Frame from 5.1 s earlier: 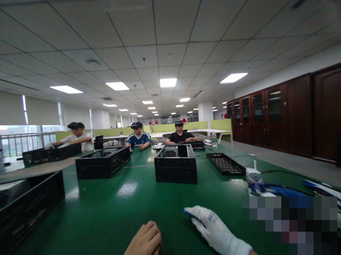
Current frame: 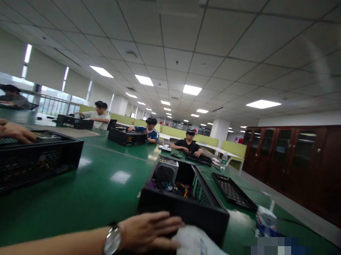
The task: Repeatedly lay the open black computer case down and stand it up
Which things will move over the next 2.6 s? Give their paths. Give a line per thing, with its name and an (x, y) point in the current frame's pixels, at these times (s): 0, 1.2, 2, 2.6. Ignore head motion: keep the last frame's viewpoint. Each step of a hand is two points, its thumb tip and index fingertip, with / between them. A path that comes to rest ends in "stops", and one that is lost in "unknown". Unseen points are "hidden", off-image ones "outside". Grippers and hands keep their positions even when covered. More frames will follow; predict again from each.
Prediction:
open black computer case: (181, 198) (177, 168) (177, 168) (180, 169)
left hand: (160, 240)/(180, 242) (163, 253)/(165, 243) (158, 244)/(168, 238) (184, 165)/(182, 159)

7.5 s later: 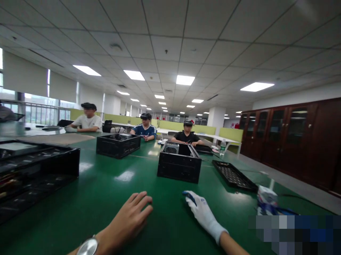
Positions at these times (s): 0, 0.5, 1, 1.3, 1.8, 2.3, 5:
open black computer case: (179, 162) (179, 162) (179, 162) (179, 162) (179, 162) (181, 160) (185, 233)
left hand: (145, 209)/(151, 210) (145, 212)/(147, 216) (145, 216)/(152, 211) (145, 218)/(155, 210) (145, 214)/(153, 212) (186, 157)/(185, 152) (164, 227)/(201, 229)
right hand: (189, 201)/(185, 194) (196, 201)/(192, 193) (197, 200)/(195, 193) (196, 202)/(193, 193) (198, 200)/(191, 194) (205, 197)/(202, 185) unknown

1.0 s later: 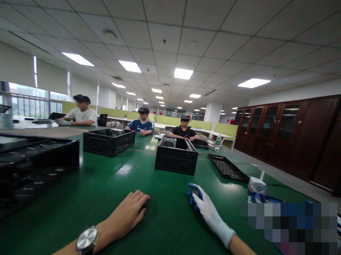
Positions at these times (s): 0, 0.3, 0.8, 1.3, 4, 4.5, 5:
open black computer case: (176, 155) (176, 155) (176, 155) (178, 155) (182, 222) (198, 222) (190, 210)
left hand: (143, 208)/(150, 203) (143, 209)/(153, 202) (143, 206)/(151, 204) (184, 152)/(183, 147) (163, 217)/(197, 217) outside (181, 229)/(185, 191)
right hand: (194, 192)/(191, 185) (192, 193)/(190, 185) (194, 192)/(187, 187) (201, 189)/(198, 179) unknown

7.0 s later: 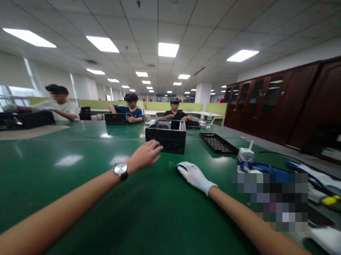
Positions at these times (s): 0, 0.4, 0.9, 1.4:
open black computer case: (166, 137) (168, 138) (169, 146) hidden
left hand: (161, 157)/(165, 150) (166, 134)/(164, 130) (165, 147)/(162, 141) unknown
right hand: (183, 169)/(179, 167) (190, 178)/(180, 174) (211, 175)/(203, 168) (205, 175)/(202, 173)

